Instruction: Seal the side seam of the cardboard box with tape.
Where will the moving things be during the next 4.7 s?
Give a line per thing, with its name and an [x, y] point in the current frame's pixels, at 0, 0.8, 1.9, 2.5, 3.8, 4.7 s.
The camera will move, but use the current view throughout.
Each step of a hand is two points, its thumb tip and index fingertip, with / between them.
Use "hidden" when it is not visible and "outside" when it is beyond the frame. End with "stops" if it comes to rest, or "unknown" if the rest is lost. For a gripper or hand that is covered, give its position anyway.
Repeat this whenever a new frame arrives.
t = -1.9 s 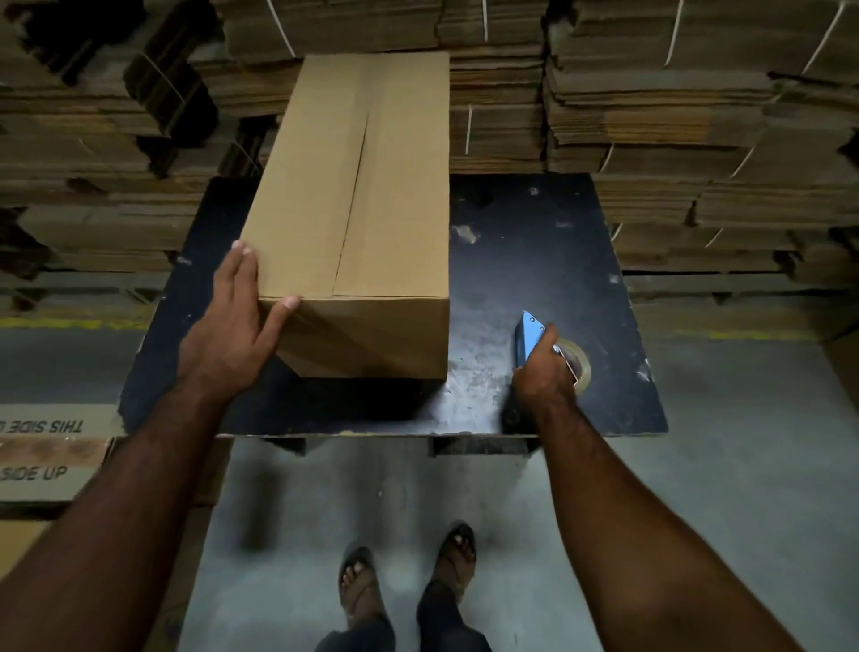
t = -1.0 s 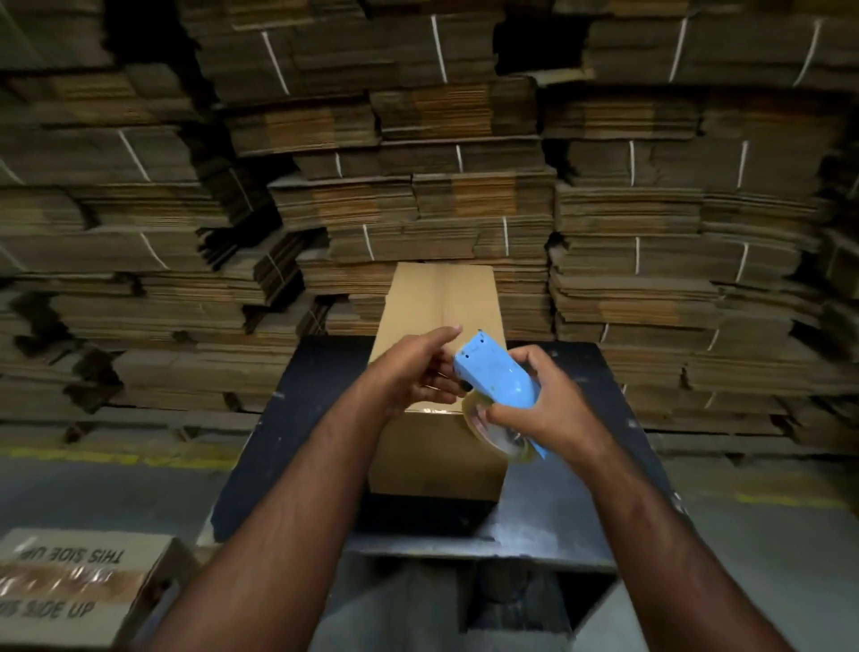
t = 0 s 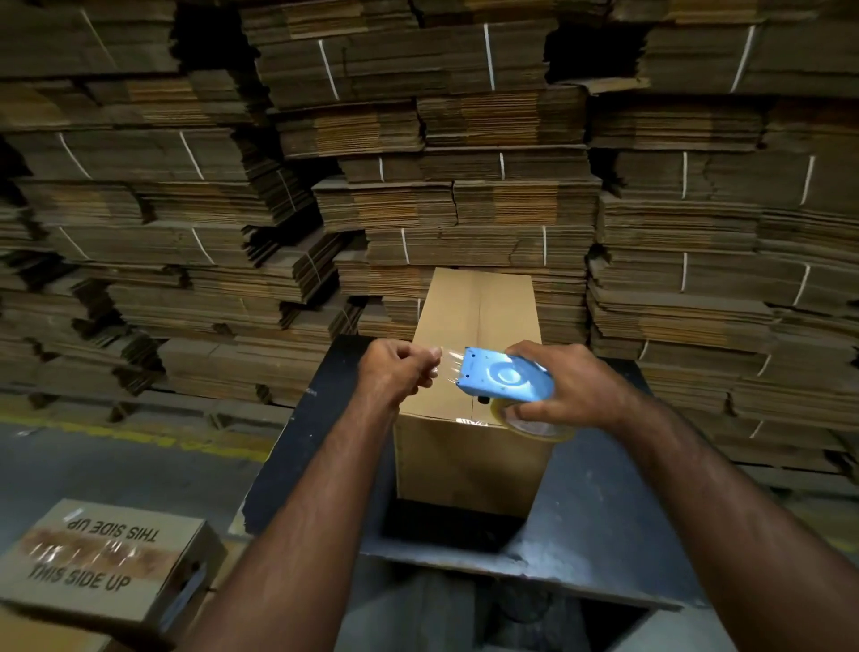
blue tape dispenser with clear tape roll: [514, 386] [468, 393] [444, 393] [440, 398] [497, 395] [522, 389]
left hand: [437, 348]/[435, 361] [386, 380]/[382, 390] [382, 422]/[367, 416] [404, 432]/[396, 382] [423, 423]/[419, 384] [415, 407]/[420, 375]
right hand: [505, 407]/[505, 354] [452, 405]/[432, 359] [434, 405]/[413, 371] [431, 406]/[414, 376] [490, 401]/[467, 378] [513, 399]/[490, 375]

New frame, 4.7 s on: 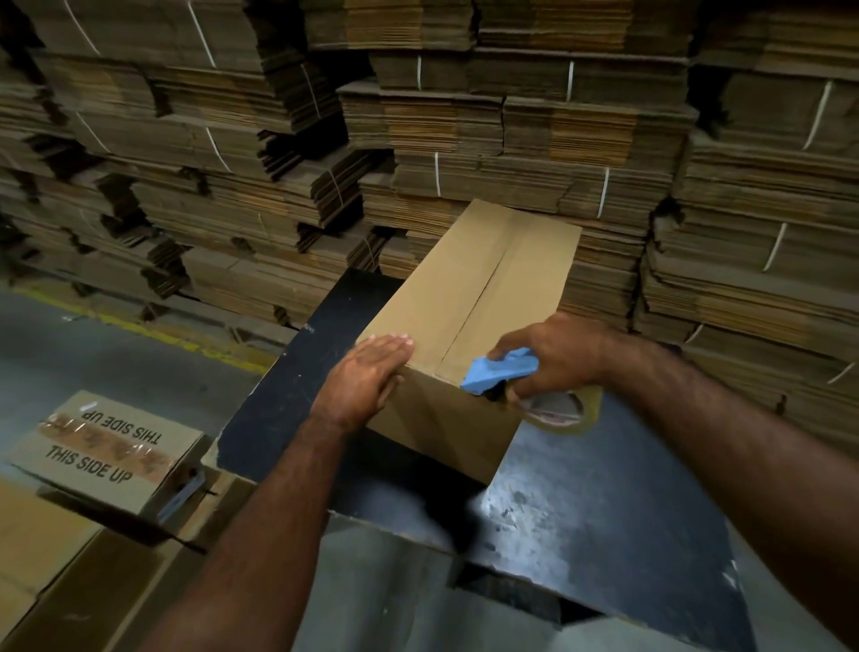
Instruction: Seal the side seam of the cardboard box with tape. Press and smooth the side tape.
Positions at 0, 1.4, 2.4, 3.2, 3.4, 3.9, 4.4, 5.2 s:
blue tape dispenser with clear tape roll: [526, 383] [565, 404] [583, 440] [596, 473] [603, 492] [617, 536] [606, 531] [586, 524]
left hand: [399, 376]/[411, 340] [480, 419]/[489, 368] [531, 397]/[500, 390] [522, 392]/[495, 379] [519, 405]/[491, 388] [512, 412]/[492, 390] [490, 426]/[485, 372] [350, 328]/[367, 343]
right hand: [510, 395]/[491, 357] [546, 411]/[523, 365] [564, 444]/[553, 394] [585, 494]/[589, 447] [593, 512]/[610, 468] [594, 588]/[594, 522] [568, 461]/[573, 438] [358, 325]/[368, 319]

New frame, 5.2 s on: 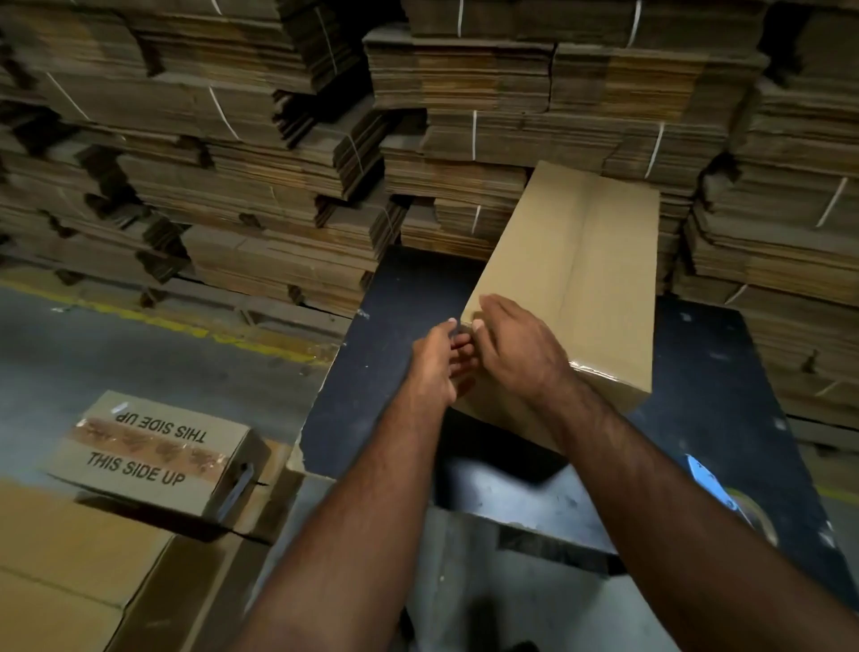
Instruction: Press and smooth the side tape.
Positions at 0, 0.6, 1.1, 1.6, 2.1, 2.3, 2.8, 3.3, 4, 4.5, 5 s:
left hand: [458, 325]/[478, 340] [454, 338]/[455, 346] [467, 336]/[460, 323] [475, 353]/[479, 315] [478, 367]/[480, 322] [496, 353]/[497, 313] [508, 363]/[511, 330] [519, 379]/[526, 342] [586, 375]/[578, 336] [613, 381]/[602, 340] [620, 399]/[636, 358]
right hand: [482, 324]/[484, 315] [475, 349]/[478, 336] [480, 366]/[477, 343] [487, 360]/[486, 340] [501, 366]/[513, 335] [514, 357]/[526, 328] [542, 363]/[553, 337] [549, 384]/[561, 356] [609, 375]/[606, 344] [643, 383]/[637, 342] [683, 401]/[705, 362]

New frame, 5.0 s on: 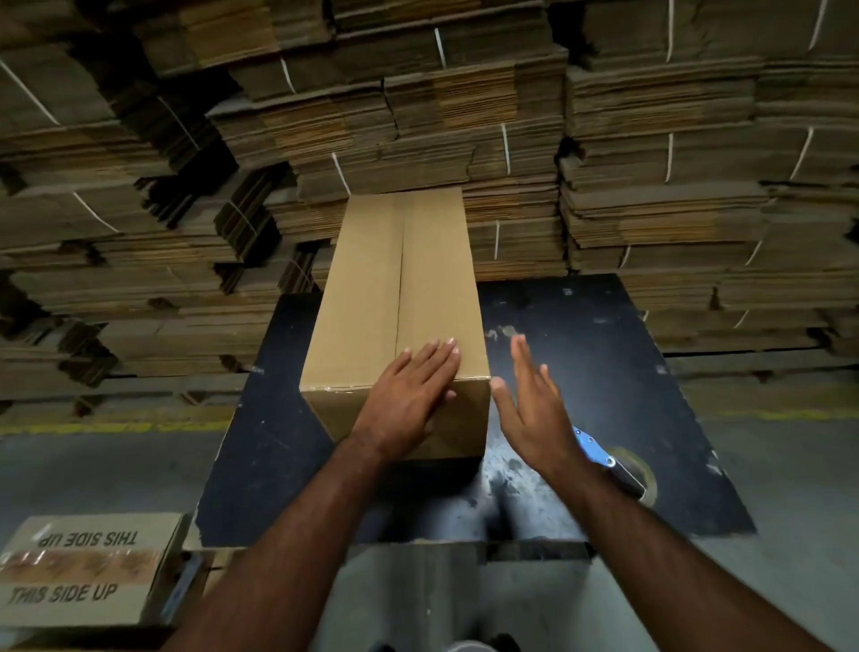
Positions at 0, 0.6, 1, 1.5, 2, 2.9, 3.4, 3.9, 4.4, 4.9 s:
long plain brown cardboard box: [399, 312] [399, 312] [399, 312] [399, 312] [399, 312] [399, 312] [399, 312] [427, 319] [449, 349] [446, 353]
left hand: [449, 392]/[456, 349] [444, 402]/[476, 355] [439, 398]/[474, 356] [446, 388]/[452, 348] [447, 387]/[454, 345] [449, 386]/[461, 341] [430, 367]/[424, 329] [396, 399]/[337, 349] [388, 430]/[354, 387] [399, 327]/[368, 318]
right hand: [496, 380]/[515, 337] [508, 350]/[492, 359] [491, 365]/[491, 352] [486, 343]/[479, 341] [479, 393]/[490, 340] [485, 385]/[501, 363] [456, 348]/[474, 321] [484, 375]/[505, 339] [512, 418]/[539, 376] [496, 342]/[519, 350]

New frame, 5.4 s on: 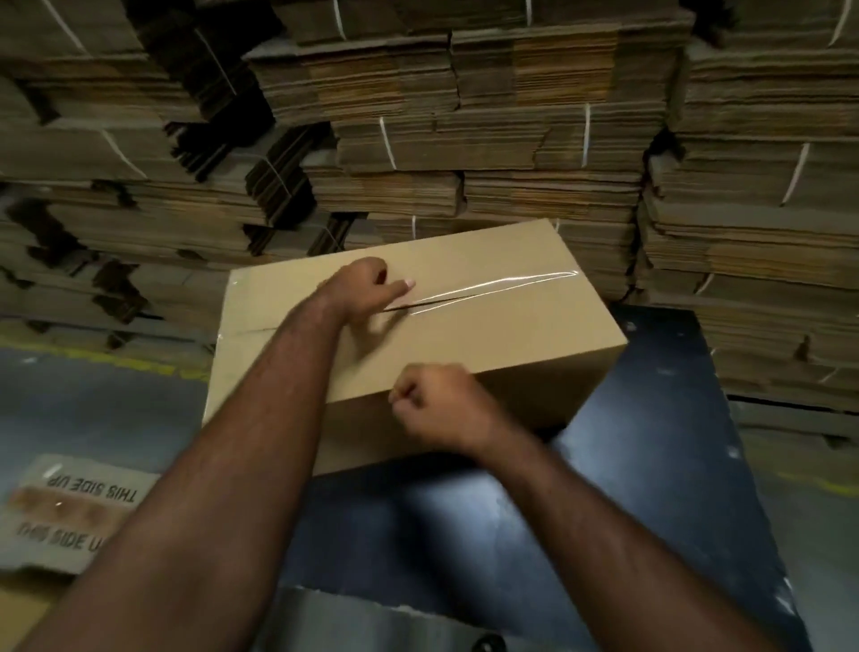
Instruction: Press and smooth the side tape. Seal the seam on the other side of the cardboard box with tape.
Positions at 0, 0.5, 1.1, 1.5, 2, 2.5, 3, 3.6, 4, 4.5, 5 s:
long plain brown cardboard box: [416, 336] [398, 335] [384, 357] [449, 423] [433, 449] [469, 381] [471, 364] stops
blue tape dispenser with clear tape roll: [636, 584] [636, 584] [636, 584] [636, 584] [636, 584] [636, 584] [636, 584] [647, 575] [702, 551] [590, 637] outside
left hand: [417, 281]/[385, 281] [378, 395]/[381, 360] [321, 329]/[275, 314] [399, 374]/[385, 359] [363, 647]/[367, 541] [423, 508]/[416, 449] [492, 523]/[494, 463] [476, 514]/[506, 459] [471, 522]/[505, 464] [481, 477]/[494, 506] [259, 527]/[281, 610]
right hand: [396, 401]/[398, 401] [395, 270]/[410, 235] [402, 290]/[434, 264] [493, 437]/[531, 400] outside/[490, 532] [470, 532]/[526, 446] [639, 537]/[636, 506] [629, 616]/[643, 573] [730, 583]/[733, 528] outside/[586, 604] outside

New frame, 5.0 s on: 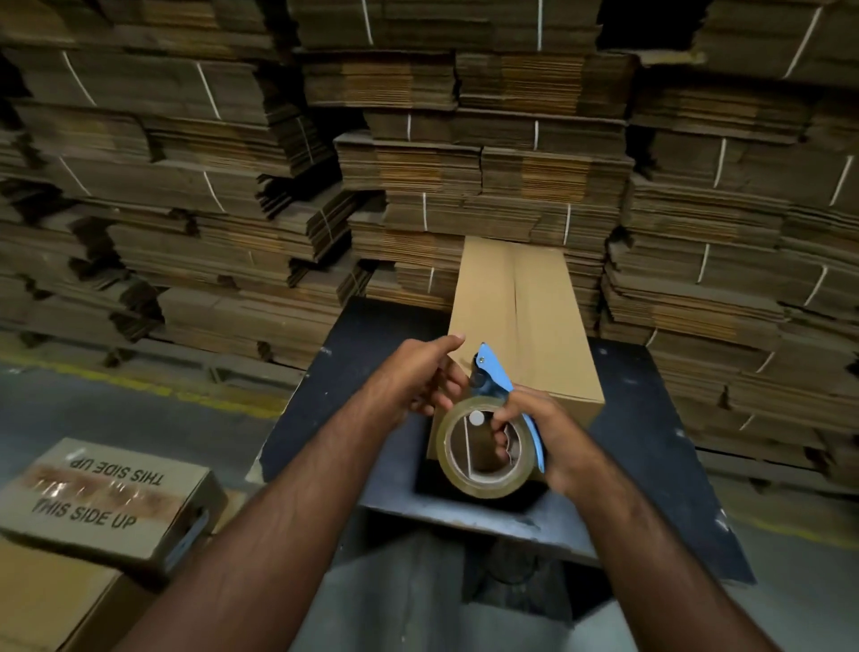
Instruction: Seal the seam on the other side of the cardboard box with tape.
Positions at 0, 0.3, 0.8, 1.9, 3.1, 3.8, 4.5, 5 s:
blue tape dispenser with clear tape roll: [490, 426] [482, 433] [506, 411] [518, 365] [483, 356] [499, 352] [533, 360] [566, 361]
left hand: [463, 333]/[466, 381] [467, 358]/[458, 392] [464, 364]/[466, 370] [423, 351]/[424, 368] [438, 385]/[428, 339] [438, 385]/[442, 347] [465, 383]/[469, 346] [450, 372]/[460, 340]
right hand: [497, 420]/[494, 412] [487, 428]/[483, 421] [488, 420]/[505, 387] [504, 377]/[488, 338] [467, 360]/[463, 335] [490, 363]/[474, 332] [522, 361]/[507, 334] [558, 365]/[535, 336]

